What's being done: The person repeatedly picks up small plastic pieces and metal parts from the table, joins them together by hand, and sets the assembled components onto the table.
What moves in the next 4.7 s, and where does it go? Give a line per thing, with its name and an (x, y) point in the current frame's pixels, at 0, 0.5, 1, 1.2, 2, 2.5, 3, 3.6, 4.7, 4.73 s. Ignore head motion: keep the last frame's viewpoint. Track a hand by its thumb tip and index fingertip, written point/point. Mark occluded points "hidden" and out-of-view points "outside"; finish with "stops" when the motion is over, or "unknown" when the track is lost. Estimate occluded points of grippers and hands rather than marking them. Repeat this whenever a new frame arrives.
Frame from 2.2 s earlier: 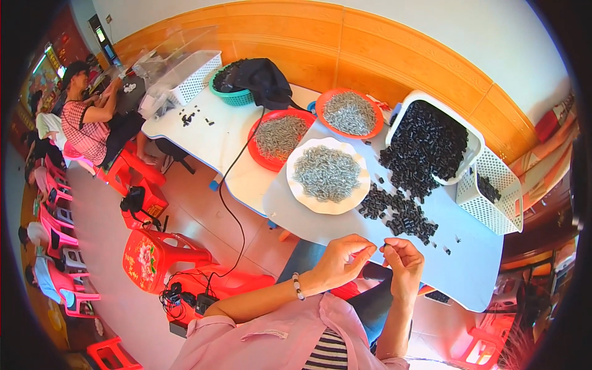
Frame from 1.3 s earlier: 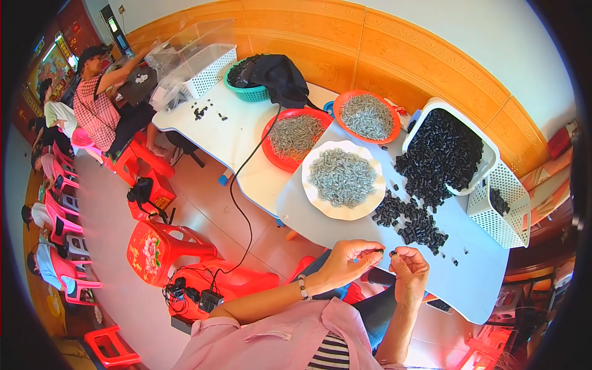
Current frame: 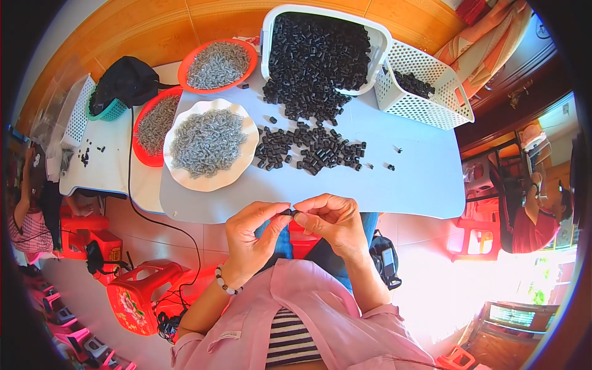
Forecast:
small black plastic piece: (286, 212) (295, 220) (300, 224) (301, 226) (299, 239) (300, 240) (303, 249) (310, 256) stops
small black plastic piece: (293, 213) (302, 220) (306, 225) (305, 226) (303, 239) (303, 240) (306, 249) (314, 256) (308, 259) (308, 256)
left hand: (286, 217)/(286, 205) (294, 224)/(297, 212) (299, 229)/(302, 215) (297, 230)/(305, 216) (284, 238)/(301, 229) (288, 241)/(301, 231) (281, 253)/(302, 240) (286, 258)/(312, 245) (291, 259)/(312, 246) (291, 258)/(313, 246)
right hand: (300, 219)/(298, 206) (310, 221)/(305, 210) (313, 227)/(308, 217) (312, 227)/(309, 220) (309, 242)/(307, 238) (309, 245)/(308, 238) (309, 254)/(310, 249) (311, 259)/(299, 239) (305, 258)/(292, 246) (305, 257)/(292, 246)

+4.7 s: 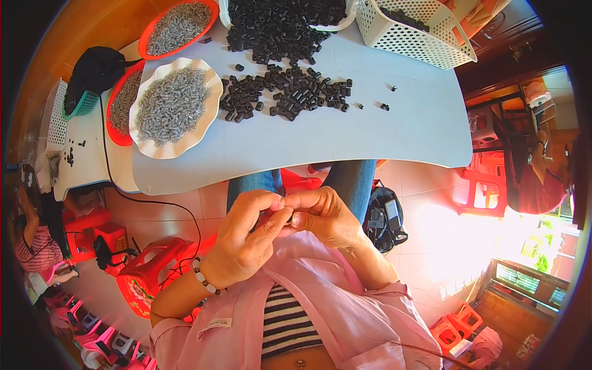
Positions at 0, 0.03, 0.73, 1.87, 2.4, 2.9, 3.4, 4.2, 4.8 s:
small black plastic piece: (288, 220) (287, 217) (280, 145) (241, 128) (252, 130) (253, 129) (255, 130) (249, 141) (242, 152)
small black plastic piece: (291, 220) (291, 217) (285, 146) hidden hidden hidden hidden hidden hidden
small black plastic piece: hidden hidden hidden hidden hidden hidden hidden (262, 135) (250, 150)
left hand: (272, 221)/(292, 205) (272, 221)/(293, 205) (276, 147)/(279, 134) (236, 131)/(244, 124) (249, 134)/(253, 125) (251, 133)/(255, 124) (253, 134)/(256, 124) (250, 150)/(248, 131) (244, 161)/(240, 144)
right hand: (288, 219)/(271, 207) (287, 218)/(271, 207) (291, 144)/(276, 149) (298, 99)/(300, 95) (292, 95)/(287, 81) (290, 60)/(290, 57) (290, 62)/(287, 57) (270, 135)/(262, 127) (259, 151)/(254, 141)

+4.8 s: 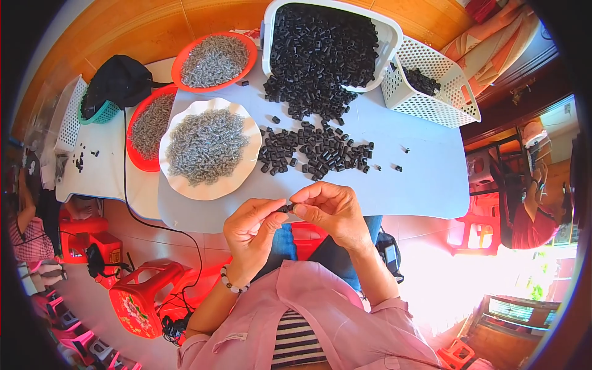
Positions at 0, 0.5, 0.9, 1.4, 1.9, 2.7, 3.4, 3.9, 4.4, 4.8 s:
small black plastic piece: (283, 208) (293, 207) (285, 211) (295, 219) (300, 224) (302, 232) (314, 255) (312, 261) (304, 242) (305, 218)
small black plastic piece: (290, 207) (300, 204) (292, 209) (302, 218) (306, 223) (307, 231) (320, 256) (316, 261) (308, 244) (310, 219)
left hand: (283, 216)/(282, 200) (292, 214)/(291, 199) (284, 219)/(285, 203) (295, 226)/(296, 210) (298, 228)/(301, 215) (295, 231)/(304, 223) (299, 251)/(317, 245) (291, 258)/(317, 247) (292, 242)/(308, 229) (306, 223)/(312, 210)
right hand: (299, 209)/(295, 200) (307, 209)/(304, 201) (301, 213)/(298, 206) (311, 220)/(306, 213) (314, 225)/(311, 217) (313, 235)/(313, 231) (317, 261)/(300, 224) (314, 269)/(301, 242) (308, 244)/(296, 221) (315, 219)/(309, 207)

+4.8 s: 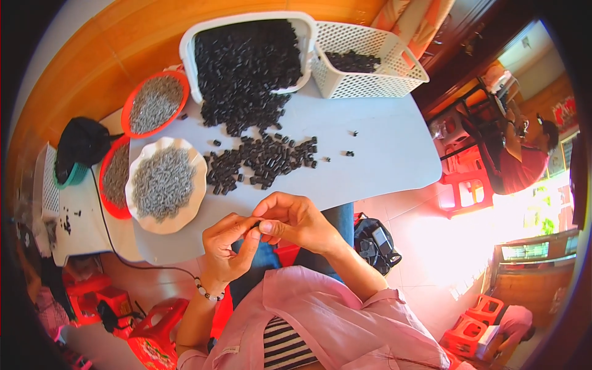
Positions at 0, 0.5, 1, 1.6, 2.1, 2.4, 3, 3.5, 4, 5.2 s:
small black plastic piece: (256, 225) (245, 203) (239, 198) (240, 200) (241, 201) (242, 201) (243, 201) (244, 202) (248, 202) (252, 207)
small black plastic piece: (260, 225) (248, 204) hidden hidden hidden hidden hidden hidden hidden hidden
black plastic piece with metal spring: (327, 159) (327, 159) (327, 159) hidden hidden hidden (341, 145) stops
left hand: (258, 229)/(260, 216) (247, 209)/(252, 208) (240, 202)/(248, 202) (240, 205)/(247, 205) (240, 206)/(249, 205) (243, 206)/(251, 204) (243, 207)/(250, 204) (244, 207)/(252, 205) (246, 207)/(254, 204) (252, 214)/(257, 212)
right hand: (263, 223)/(258, 214) (251, 205)/(249, 203) (306, 174)/(310, 167) (341, 142)/(342, 133) (326, 151)/(320, 145) (326, 158)/(315, 155) (352, 150)/(345, 144) (279, 157)/(296, 128) (284, 135)/(288, 117) (259, 208)/(253, 197)

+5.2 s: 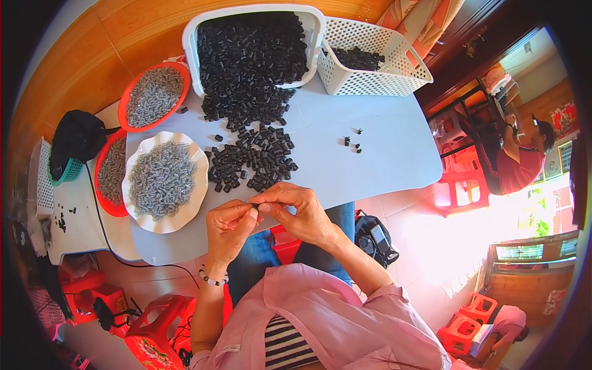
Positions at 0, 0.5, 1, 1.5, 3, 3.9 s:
small black plastic piece: (254, 206) (253, 204) (255, 207) (269, 206) (264, 230) (276, 236)
small black plastic piece: (258, 206) (262, 196) (260, 206) (279, 193) (276, 219) (282, 235)
left hand: (254, 213)/(260, 210) (252, 209)/(258, 206) (255, 213)/(261, 212) (267, 212)/(272, 205) (265, 236)/(265, 222) (276, 242)/(274, 227)
right hand: (263, 207)/(256, 196) (274, 200)/(269, 189) (268, 212)/(257, 201) (284, 198)/(278, 188) (283, 220)/(277, 214) (290, 238)/(285, 229)

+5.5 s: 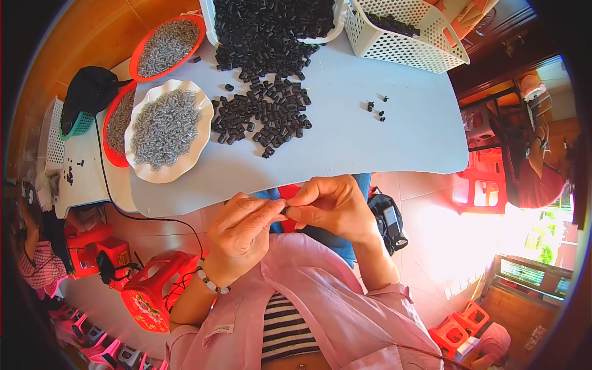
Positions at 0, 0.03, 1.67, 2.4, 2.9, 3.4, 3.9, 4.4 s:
small black plastic piece: hidden hidden hidden hidden (269, 169) (234, 181) (230, 183) (237, 181)
left hand: (267, 212)/(281, 200) (267, 215)/(282, 202) (248, 172)/(243, 180) (255, 165)/(252, 166) (263, 182)/(262, 160) (235, 186)/(233, 172) (232, 188)/(230, 175) (239, 186)/(238, 174)
right hand: (293, 211)/(294, 208) (294, 213)/(294, 210) (367, 41)/(369, 39) (301, 110)/(300, 102) (273, 177)/(273, 172) (261, 149)/(259, 145) (278, 105)/(279, 94) (307, 150)/(303, 139)

